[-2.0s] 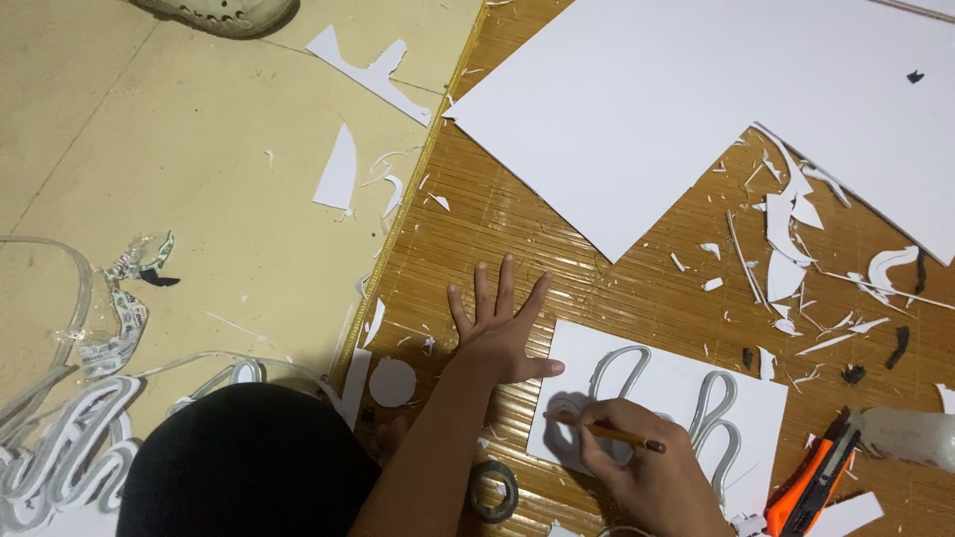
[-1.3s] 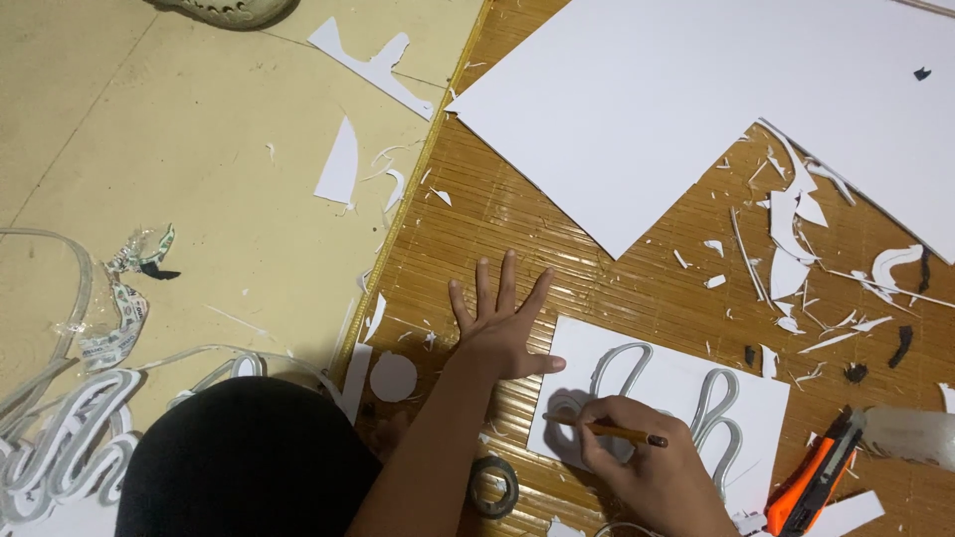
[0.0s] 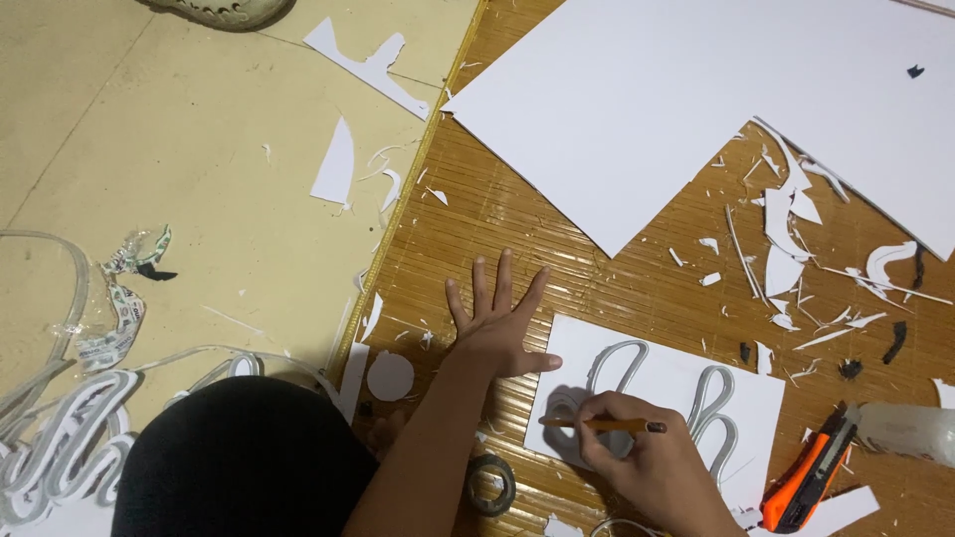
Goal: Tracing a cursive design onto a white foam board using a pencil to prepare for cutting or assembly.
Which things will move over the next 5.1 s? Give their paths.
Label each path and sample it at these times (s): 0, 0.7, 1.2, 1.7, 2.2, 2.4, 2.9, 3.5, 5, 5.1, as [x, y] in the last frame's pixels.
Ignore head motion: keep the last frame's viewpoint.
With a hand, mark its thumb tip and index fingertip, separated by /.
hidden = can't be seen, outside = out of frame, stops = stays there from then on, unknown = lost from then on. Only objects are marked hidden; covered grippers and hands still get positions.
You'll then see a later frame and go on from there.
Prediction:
yellow-orange pencil: [603, 424] [600, 425] [599, 428] [603, 423] [600, 421] [603, 425] [604, 424] [606, 426] [751, 442] [719, 424]
left hand: [554, 364]/[537, 271] [553, 363]/[537, 269] [552, 363]/[537, 270] [553, 362]/[536, 270] [552, 362]/[536, 269] [552, 363]/[536, 268] [553, 362]/[536, 267] [552, 362]/[536, 267] [561, 390]/[569, 335] [560, 396]/[553, 357]
right hand: [582, 443]/[580, 435] [579, 446]/[575, 437] [575, 450]/[576, 441] [582, 447]/[578, 433] [582, 442]/[578, 432] [583, 451]/[578, 441] [578, 448]/[579, 438] [585, 455]/[580, 442] [707, 435]/[731, 426] [689, 413]/[708, 390]

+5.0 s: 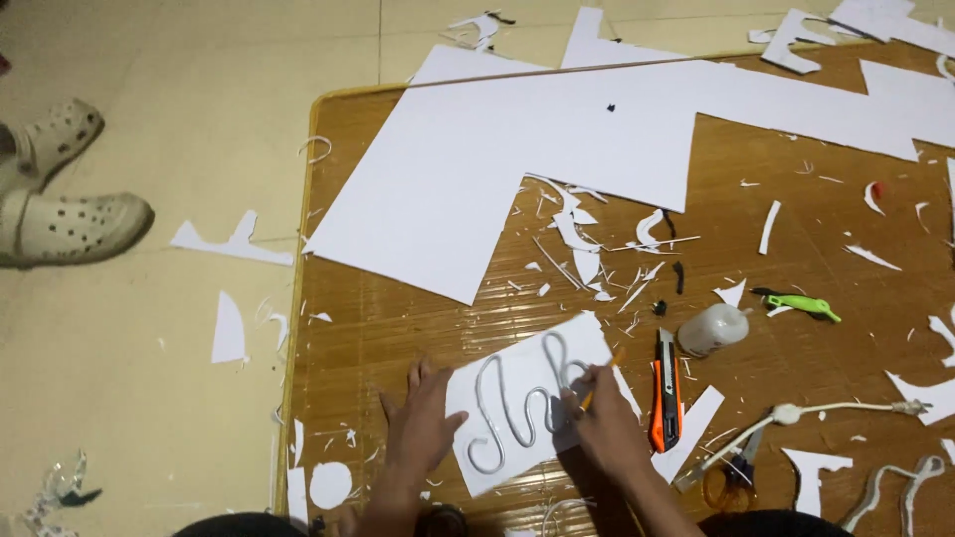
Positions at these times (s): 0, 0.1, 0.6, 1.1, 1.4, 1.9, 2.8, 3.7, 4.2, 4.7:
yellow-orange pencil: [597, 385] [573, 383] [573, 385] [553, 356] [491, 379] [608, 375] [616, 342] stops
small white foam board with cursive lettering: [534, 404] [519, 409] [500, 400] [516, 414] [484, 435] [518, 423] [552, 408] [548, 404] stops
left hand: [459, 418]/[448, 372] [461, 423]/[443, 395] [452, 429]/[420, 447] [524, 454]/[476, 447] [542, 475]/[503, 441] [495, 443]/[463, 367] [521, 407]/[501, 375] [542, 428]/[498, 372] stops
right hand: [567, 395]/[583, 381] [548, 386]/[558, 363] [554, 384]/[571, 385] [513, 371]/[542, 360] [469, 399]/[478, 394] [587, 377]/[584, 373] [596, 338]/[598, 339] stops

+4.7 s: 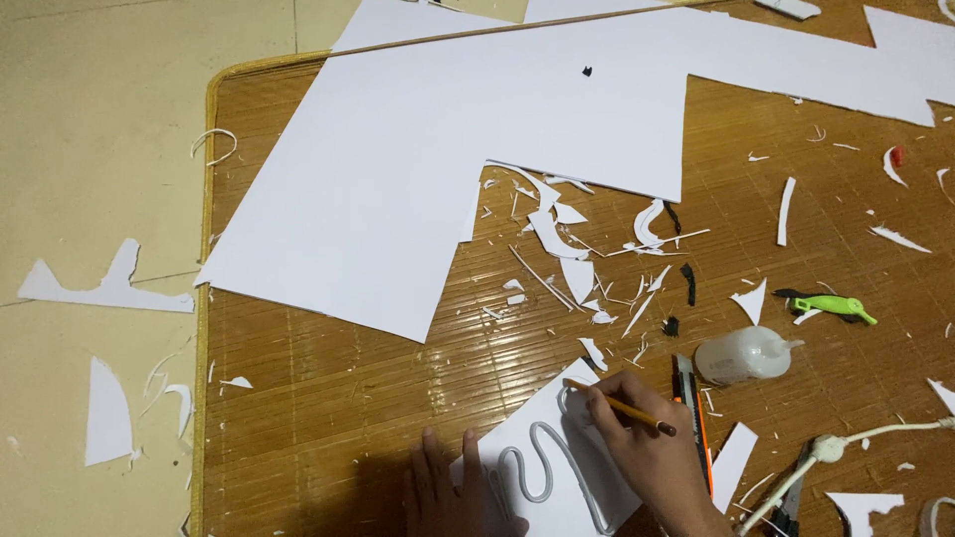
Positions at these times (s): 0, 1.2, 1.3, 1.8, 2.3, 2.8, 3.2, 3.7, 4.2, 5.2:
left hand: [527, 502]/[471, 433] [522, 517]/[474, 432] [520, 516]/[473, 431] [520, 517]/[470, 431] [513, 520]/[469, 430] [510, 520]/[464, 427] stops
right hand: [594, 404]/[599, 404] [593, 399]/[596, 400] [592, 397]/[595, 400] [583, 399]/[590, 401] [593, 396]/[597, 398] [584, 402]/[594, 408] [579, 403]/[588, 407] [575, 404]/[584, 410] [574, 401]/[582, 405] [576, 421]/[583, 424]

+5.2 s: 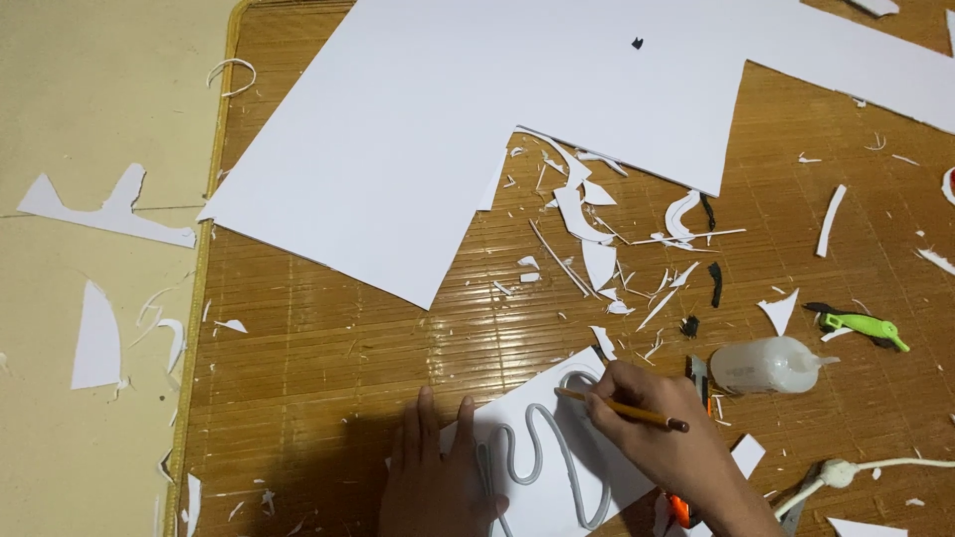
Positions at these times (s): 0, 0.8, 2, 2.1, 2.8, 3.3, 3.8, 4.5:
yellow-orange pencil: [622, 409] [626, 406] [631, 394] [630, 395] [624, 394] [625, 391] [625, 391] [633, 380]
right hand: [591, 413]/[599, 418] [596, 414]/[605, 421] [597, 402]/[602, 406] [595, 402]/[602, 406] [592, 399]/[598, 402] [592, 394]/[597, 397] [590, 393]/[597, 400] [599, 377]/[607, 388]

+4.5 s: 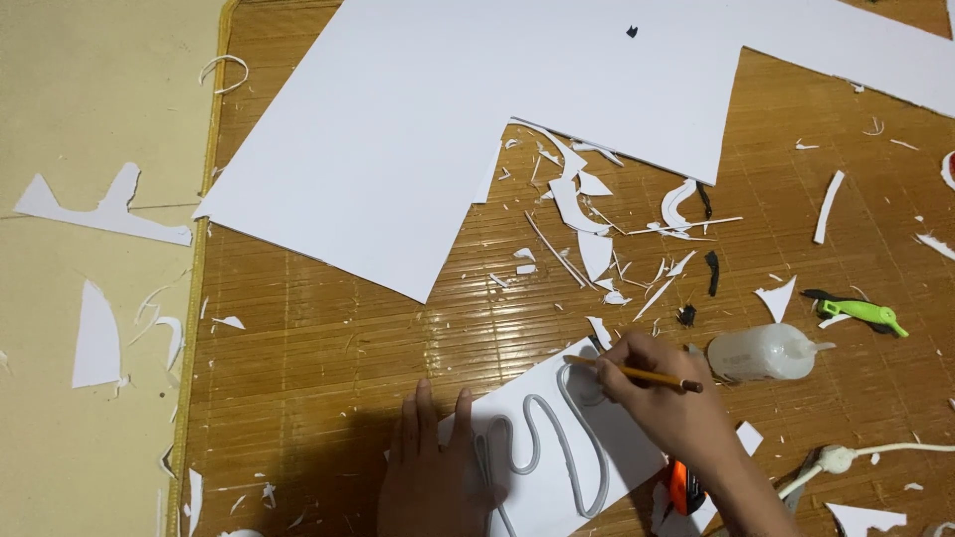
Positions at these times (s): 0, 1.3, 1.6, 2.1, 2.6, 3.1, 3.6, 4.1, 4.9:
yellow-orange pencil: [633, 373] [624, 377] [590, 390] [563, 404] [548, 417] [545, 414] [543, 416] [543, 411] [538, 409]
small white foam board with cursive lettering: [525, 453] [454, 454] [417, 438] [410, 443] stops
left hand: [498, 489]/[466, 396] [419, 420]/[422, 366] [374, 425]/[401, 362] [379, 421]/[398, 360] stops
right hand: [599, 370]/[607, 381] [611, 376]/[589, 370] [577, 394]/[570, 402] [545, 412]/[548, 410] [525, 423]/[534, 421] [528, 422]/[531, 420] [522, 424]/[528, 422] stops

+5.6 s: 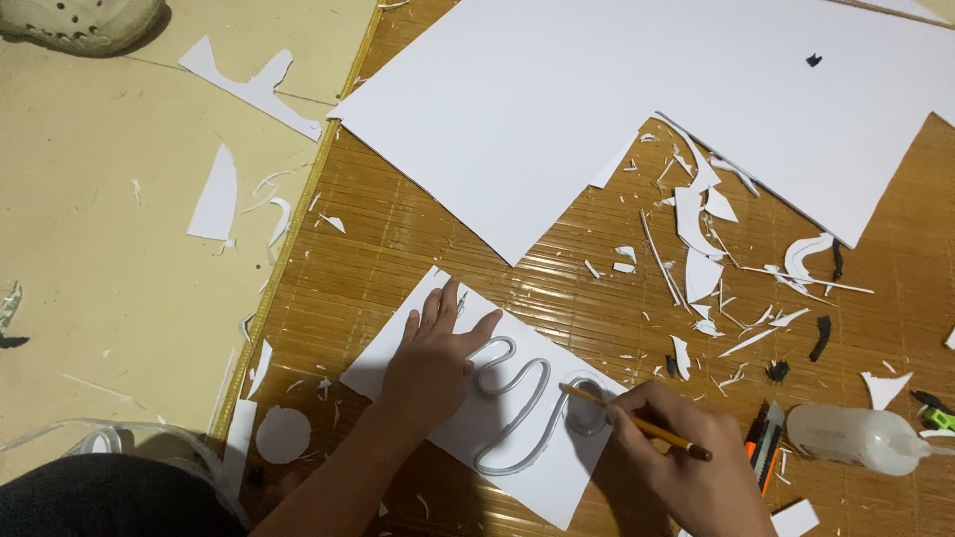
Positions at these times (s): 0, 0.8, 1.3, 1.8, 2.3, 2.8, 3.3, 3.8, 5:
yellow-orange pencil: [636, 421] [635, 422] [635, 422] [638, 419] [631, 430] [631, 426] [632, 427] [623, 442] [629, 440]
right hand: [615, 424]/[619, 424] [615, 426]/[616, 427] [614, 425]/[623, 434] [615, 423]/[625, 435] [608, 437]/[612, 444] [612, 432]/[617, 439] [610, 432]/[621, 440] [605, 445]/[611, 455] [610, 444]/[615, 451]

